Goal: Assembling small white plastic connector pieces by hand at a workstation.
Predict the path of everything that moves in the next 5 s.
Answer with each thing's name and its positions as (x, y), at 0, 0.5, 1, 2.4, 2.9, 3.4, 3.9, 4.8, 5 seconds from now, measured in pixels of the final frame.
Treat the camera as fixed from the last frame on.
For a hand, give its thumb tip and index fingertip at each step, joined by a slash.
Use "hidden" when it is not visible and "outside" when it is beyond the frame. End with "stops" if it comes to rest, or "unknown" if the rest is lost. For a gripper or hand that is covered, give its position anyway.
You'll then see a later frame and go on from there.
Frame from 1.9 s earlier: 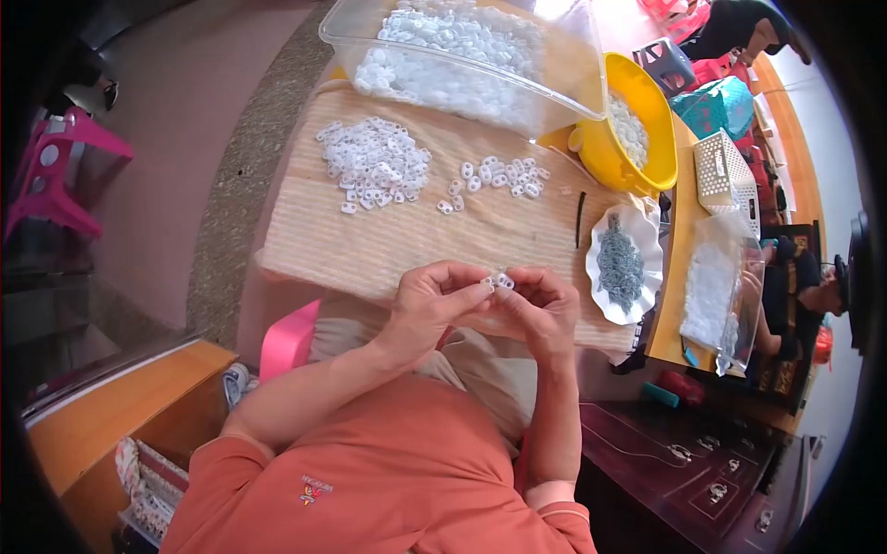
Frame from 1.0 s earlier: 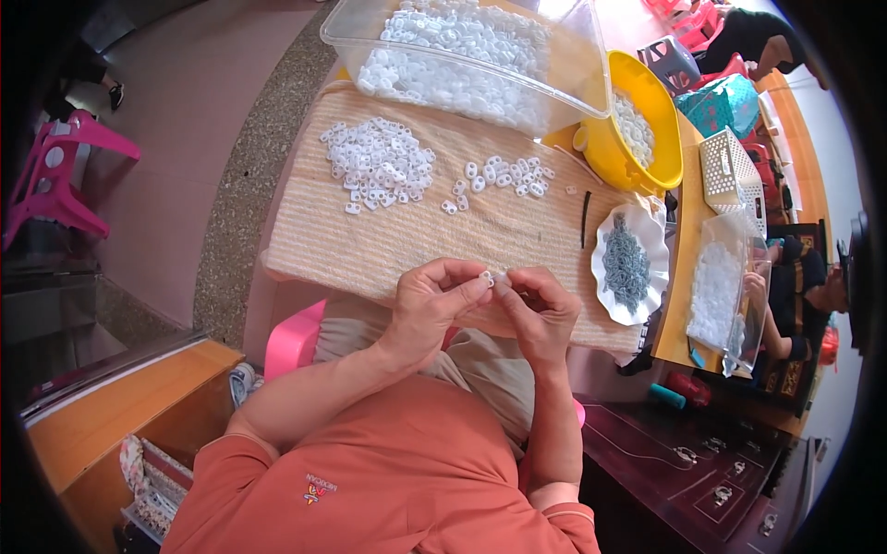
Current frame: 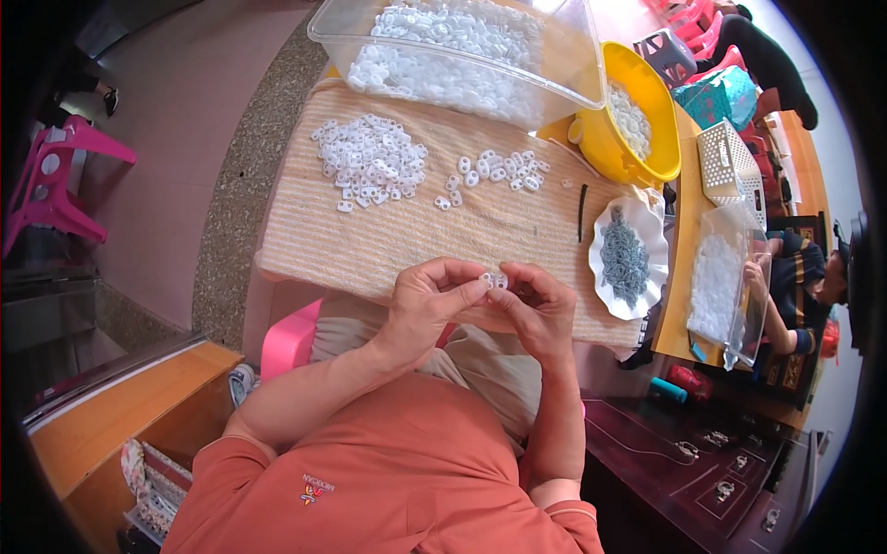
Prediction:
small translucent plastic insert: (486, 278) (488, 280) (489, 285) (493, 290) (495, 295) (495, 302) hidden hidden hidden
white two-hole connector shell: (500, 280) (502, 286) (511, 283) (504, 292) (507, 297) (503, 305) (499, 313) hidden hidden
left hand: (478, 284)/(482, 273) (480, 286)/(485, 273) (481, 286)/(486, 276) (488, 295)/(492, 282) (491, 298)/(492, 288) (491, 307)/(490, 307) (493, 311)/(489, 312) (487, 293)/(491, 290) (489, 292)/(494, 291)
right hand: (498, 290)/(503, 267) (497, 301)/(500, 274) (503, 298)/(509, 270) (500, 309)/(504, 279) (499, 310)/(504, 281) (492, 319)/(495, 296) (486, 329)/(493, 300) (650, 170)/(661, 159) (551, 230)/(554, 215)

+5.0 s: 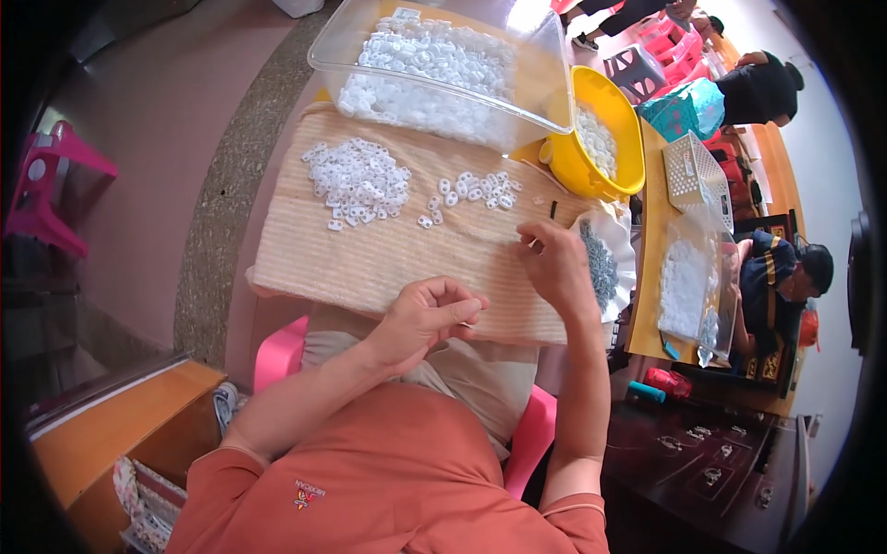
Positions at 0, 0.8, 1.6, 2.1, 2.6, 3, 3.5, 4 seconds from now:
small translucent plastic insert: hidden hidden hidden (490, 232) (500, 281) stops
left hand: (471, 303)/(475, 302) (474, 290)/(470, 288) (476, 199)/(474, 198) (488, 237)/(485, 241) (497, 279)/(503, 272) (488, 277)/(492, 270) (485, 281)/(489, 276) (488, 284)/(490, 279)
right hand: (525, 245)/(528, 231) (522, 265)/(524, 260) (513, 286)/(518, 281) (518, 278)/(520, 275) (509, 281)/(514, 271) (501, 283)/(503, 274) (496, 289)/(496, 281) (495, 291)/(494, 284)

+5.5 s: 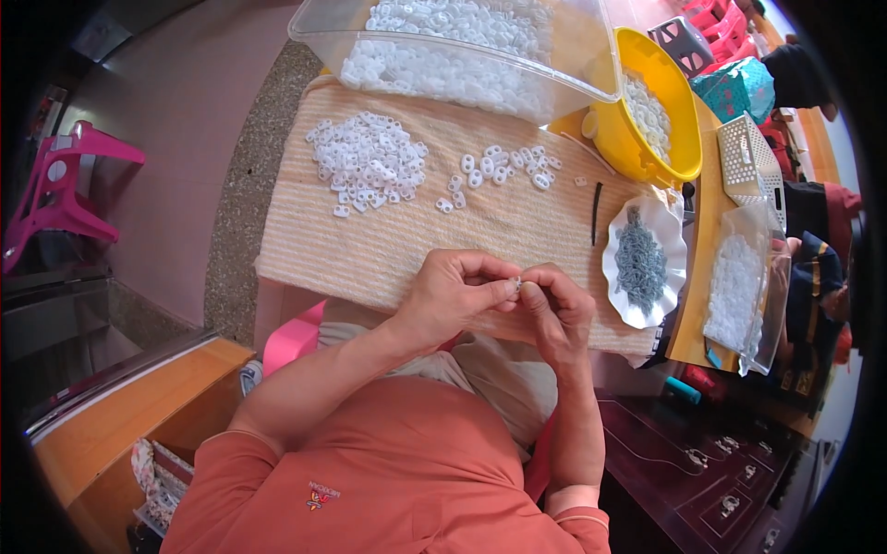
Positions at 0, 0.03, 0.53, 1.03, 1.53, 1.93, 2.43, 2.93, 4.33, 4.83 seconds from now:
small translucent plastic insert: (516, 283) (516, 283) (517, 280) (512, 278) (512, 275) (513, 273) (509, 262) (513, 268) (517, 279) (517, 281)
white two-hole connector shell: (541, 181) (541, 181) (541, 181) (541, 181) (541, 181) (545, 203) (550, 229) (536, 271) (533, 279) (529, 282)
left hand: (512, 287)/(519, 275) (512, 287)/(518, 275) (512, 283)/(518, 272) (510, 280)/(515, 268) (511, 276)/(514, 265) (510, 276)/(514, 266) (503, 266)/(507, 255) (506, 270)/(509, 258) (512, 283)/(517, 270) (514, 285)/(518, 274)
right hand: (521, 290)/(521, 285) (517, 295)/(519, 288) (530, 287)/(525, 274) (569, 275)/(571, 265) (578, 217)/(581, 210) (547, 192)/(553, 182) (550, 235)/(551, 220) (531, 281)/(535, 258) (527, 292)/(532, 263) (524, 295)/(527, 267)

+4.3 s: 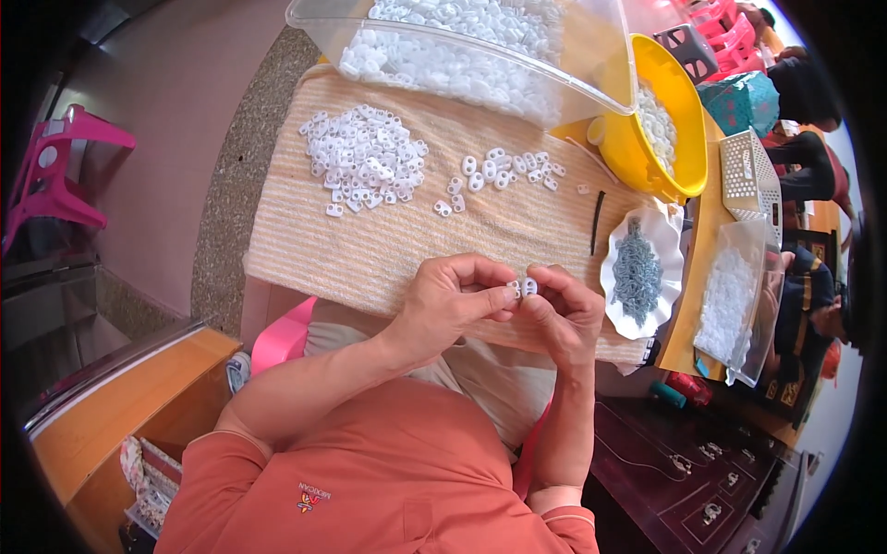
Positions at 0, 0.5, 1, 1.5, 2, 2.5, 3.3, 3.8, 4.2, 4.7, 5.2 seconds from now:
white two-hole connector shell: (529, 287) (525, 289) (529, 294) (531, 306) (528, 314) (535, 322) hidden hidden hidden hidden hidden
small translucent plastic insert: (582, 188) (582, 188) (582, 188) (582, 188) (582, 188) (582, 188) hidden hidden hidden (513, 287) (512, 292)
left hand: (509, 292)/(514, 278) (511, 295)/(515, 282) (513, 297)/(517, 289) (516, 304)/(522, 294) (517, 312)/(509, 305) (518, 314)/(513, 311) (520, 295)/(516, 299) (515, 283)/(514, 285) (505, 274)/(515, 279) (508, 281)/(511, 289) (509, 285)/(511, 292)
right hand: (523, 299)/(530, 270) (519, 303)/(524, 274) (521, 304)/(525, 277) (521, 315)/(525, 285) (513, 329)/(517, 297) (516, 325)/(526, 305) (597, 193)/(596, 180) (563, 223)/(567, 211) (515, 294)/(522, 283) (599, 317)/(616, 305) (603, 313)/(613, 304)

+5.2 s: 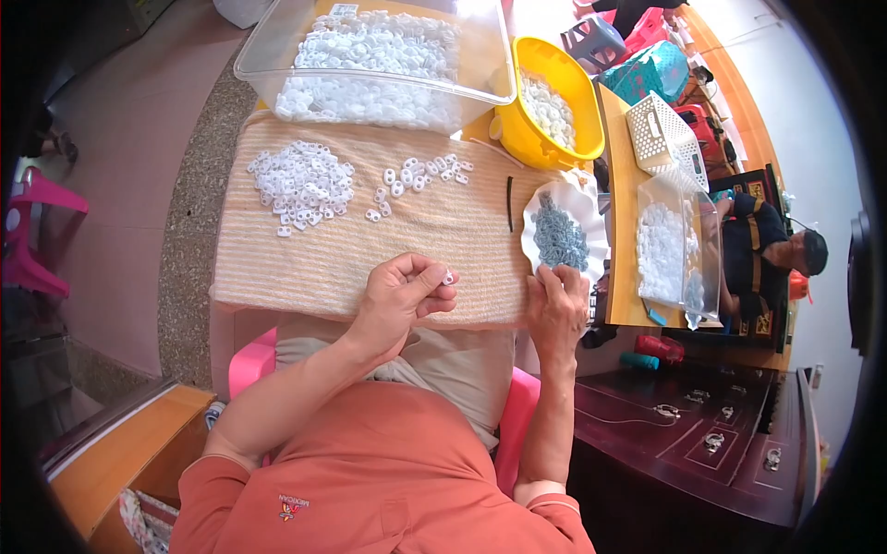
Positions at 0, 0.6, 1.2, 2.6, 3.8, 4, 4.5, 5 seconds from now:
small translucent plastic insert: (448, 278) (450, 277) (478, 305) hidden hidden hidden (453, 281) (455, 283)
left hand: (439, 267)/(443, 273) (446, 274)/(449, 270) (470, 302)/(480, 307) (464, 303)/(462, 295) (461, 291)/(468, 299) (458, 287)/(466, 292) (450, 280)/(457, 270) (449, 284)/(457, 273)
right hand: (537, 282)/(543, 271) (542, 282)/(546, 276) (488, 310)/(495, 304) (478, 299)/(466, 306) (469, 304)/(467, 293) (470, 295)/(470, 287) (470, 280)/(470, 276) (464, 286)/(463, 280)

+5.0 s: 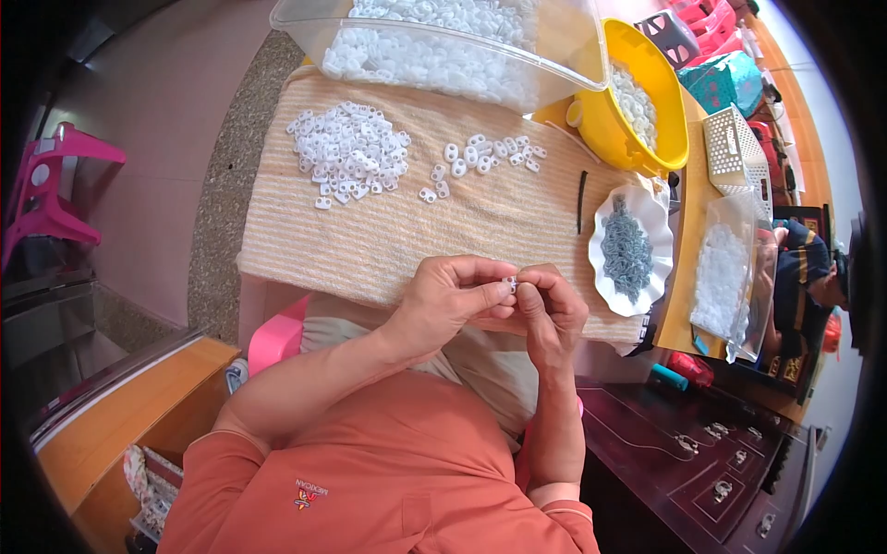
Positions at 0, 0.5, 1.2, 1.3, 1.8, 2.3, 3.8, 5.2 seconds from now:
small translucent plastic insert: (510, 284) (510, 289) (511, 289) (512, 290) (515, 295) (515, 294) (507, 266) (480, 229)
right hand: (519, 287)/(519, 281) (523, 290)/(518, 285) (524, 291)/(514, 286) (526, 292)/(514, 287) (519, 302)/(518, 297) (525, 298)/(519, 293) (534, 255)/(535, 242) (512, 207)/(509, 189)

